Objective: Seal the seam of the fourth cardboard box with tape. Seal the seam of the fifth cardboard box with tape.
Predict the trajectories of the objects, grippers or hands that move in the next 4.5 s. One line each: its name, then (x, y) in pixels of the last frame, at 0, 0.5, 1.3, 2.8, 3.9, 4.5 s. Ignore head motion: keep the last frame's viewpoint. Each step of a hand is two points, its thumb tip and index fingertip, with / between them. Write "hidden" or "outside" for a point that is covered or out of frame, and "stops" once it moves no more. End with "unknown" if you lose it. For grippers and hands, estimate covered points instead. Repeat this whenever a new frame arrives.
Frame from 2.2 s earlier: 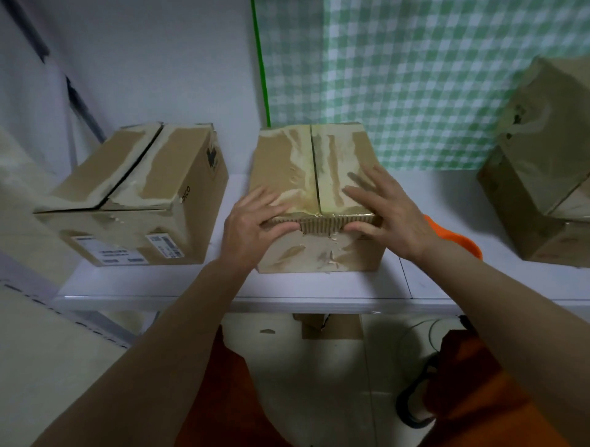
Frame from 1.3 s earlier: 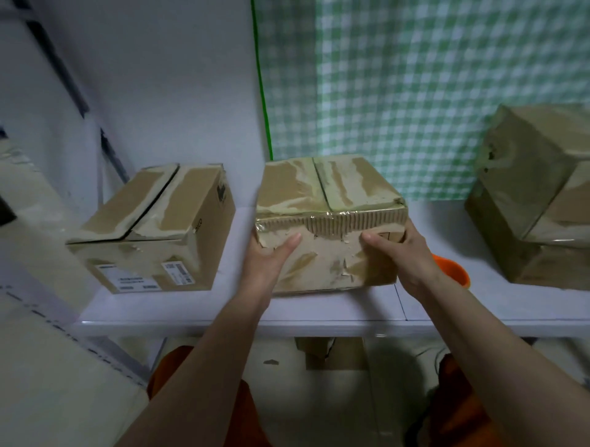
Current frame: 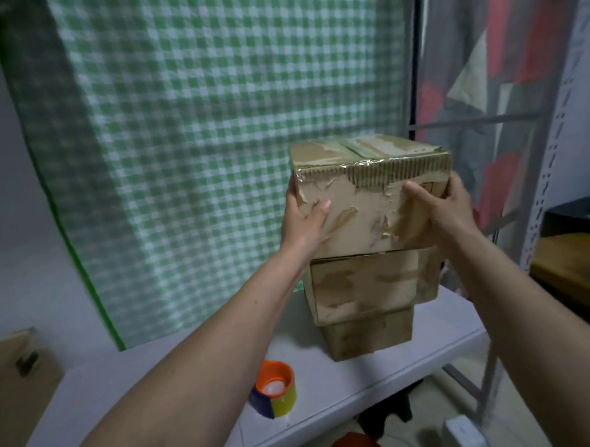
taped cardboard box with exposed corrugated edge: (371, 195) (371, 209) (244, 245) stops
cardboard box with white shipping labels: (23, 387) (23, 387) (23, 387) outside (89, 412) (93, 407)
orange and blue tape dispenser: (273, 388) (273, 388) (273, 388) (273, 388) (273, 388) (261, 385)
left hand: (332, 200)/(299, 180) (336, 225)/(311, 200) (115, 385)/(112, 367) outside (182, 406)/(160, 345) (227, 369)/(211, 327)
right hand: (406, 181)/(422, 170) (404, 208)/(438, 188) (167, 372)/(180, 331) (35, 394)/(78, 371) (178, 347)/(172, 349) (236, 367)/(252, 362)

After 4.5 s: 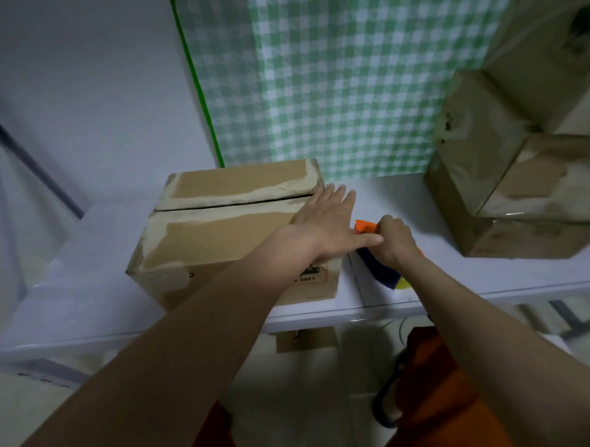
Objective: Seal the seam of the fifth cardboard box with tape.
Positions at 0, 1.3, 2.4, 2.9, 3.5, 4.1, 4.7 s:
cardboard box with white shipping labels: (240, 235) (263, 239) (263, 239) (263, 239) (258, 235) stops
orange and blue tape dispenser: (383, 258) (333, 185) (225, 187) (233, 190) (231, 192) (274, 181) (277, 188)
left hand: (380, 236)/(352, 188) (258, 158)/(280, 153) (137, 202)/(126, 207) (151, 216)/(141, 224) (152, 202)/(157, 194) (203, 241)/(170, 198) (247, 233)/(218, 197)
right hand: (365, 236)/(380, 235) (352, 201)/(340, 202) (183, 175)/(214, 184) (186, 181)/(220, 184) (181, 181)/(221, 187) (223, 176)/(265, 178) (236, 179)/(269, 182)

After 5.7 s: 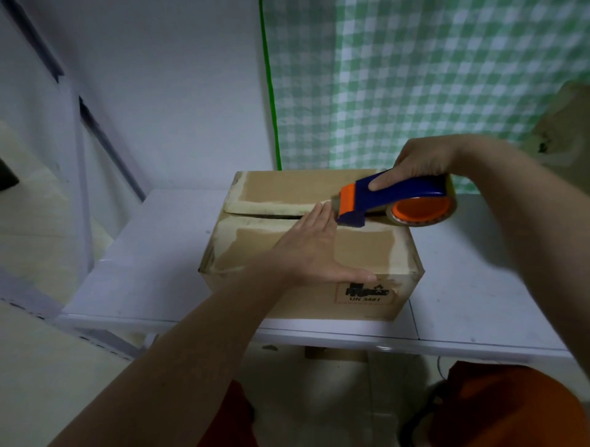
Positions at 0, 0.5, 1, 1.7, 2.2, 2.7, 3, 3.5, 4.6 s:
cardboard box with white shipping labels: (312, 241) (313, 240) (291, 229) (292, 221) (288, 220) (286, 220) (284, 220) (281, 217) (317, 241)
orange and blue tape dispenser: (396, 198) (443, 199) (418, 204) (451, 231) (442, 239) (433, 237) (428, 254) (432, 227) (396, 217)
left hand: (376, 280)/(339, 204) (407, 275)/(354, 204) (379, 258)/(347, 197) (358, 242)/(362, 196) (368, 213)/(354, 189) (368, 213)/(354, 187) (363, 213)/(353, 186) (369, 200)/(352, 173) (312, 174)/(327, 181)
right hand: (367, 188)/(397, 195) (421, 187)/(440, 196) (403, 188)/(421, 201) (435, 214)/(457, 229) (426, 225)/(445, 242) (404, 229)/(427, 237) (402, 249)/(431, 248) (421, 219)/(444, 237) (401, 228)/(401, 221)

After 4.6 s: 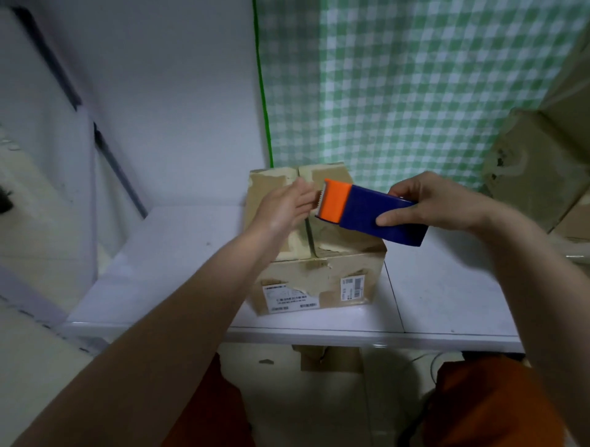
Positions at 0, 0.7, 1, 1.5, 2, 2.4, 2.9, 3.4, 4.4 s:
orange and blue tape dispenser: (372, 213) (332, 217) (310, 225) (319, 248) (310, 250) (309, 251) (307, 253) (306, 253) (353, 248)
left hand: (302, 181)/(315, 188) (280, 213)/(290, 204) (267, 204)/(269, 209) (234, 250)/(236, 260) (229, 256)/(240, 276) (224, 260)/(229, 254) (250, 274)/(249, 252) (257, 263)/(261, 249) (289, 262)/(291, 246)
right hand: (376, 221)/(377, 217) (350, 223)/(342, 223) (324, 228)/(318, 228) (320, 248)/(329, 247) (295, 247)/(314, 244) (295, 250)/(314, 247) (294, 252)/(314, 247) (283, 247)/(312, 249) (327, 243)/(353, 242)

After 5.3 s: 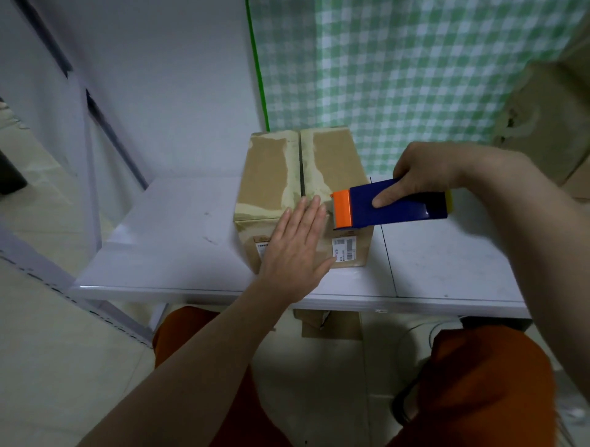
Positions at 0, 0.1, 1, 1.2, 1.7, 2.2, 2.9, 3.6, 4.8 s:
cardboard box with white shipping labels: (303, 199) (304, 199) (313, 198) (313, 198) (319, 197) (317, 196) (310, 193) (301, 190) (272, 203)
orange and blue tape dispenser: (390, 204) (396, 204) (449, 204) (502, 201) (472, 217) (422, 228) (425, 242) stops
left hand: (335, 253)/(318, 203) (333, 254)/(317, 206) (351, 259)/(354, 200) (352, 260)/(349, 202) (383, 197)/(365, 174) (385, 207)/(365, 177) (342, 216)/(339, 206) (326, 214)/(326, 200) (320, 206)/(299, 188)
right hand: (368, 203)/(399, 204) (379, 205)/(409, 205) (427, 202)/(450, 209) (469, 200)/(503, 207) (446, 211)/(473, 216) (418, 230)/(428, 231) (344, 211)/(340, 198) (349, 198)/(350, 180) (330, 206)/(328, 197)

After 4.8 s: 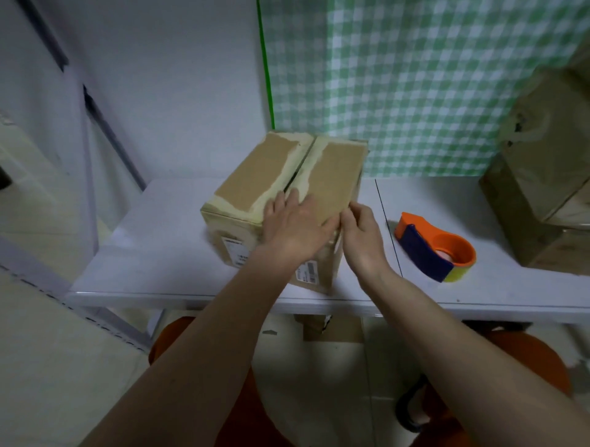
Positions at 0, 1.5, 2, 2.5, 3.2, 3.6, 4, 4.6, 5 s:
cardboard box with white shipping labels: (286, 207) (302, 210) (304, 213) (303, 214) (300, 211) (306, 217) stops
orange and blue tape dispenser: (435, 248) (435, 248) (435, 248) (435, 248) (434, 240) (433, 214) (396, 190) (304, 248) (279, 262)
left hand: (335, 211)/(311, 191) (343, 221)/(332, 205) (317, 257)/(318, 215) (329, 259)/(325, 193) (397, 252)/(406, 200) (423, 241)/(384, 173) (352, 170)/(359, 158) (249, 223)/(270, 224) (245, 242)/(251, 246)
right hand: (346, 211)/(342, 201) (353, 202)/(363, 212) (363, 183)/(389, 180) (355, 217)/(386, 234) (419, 256)/(439, 249) (433, 234)/(442, 243) (422, 213)/(409, 210) (320, 258)/(316, 254) (291, 261)/(291, 262)

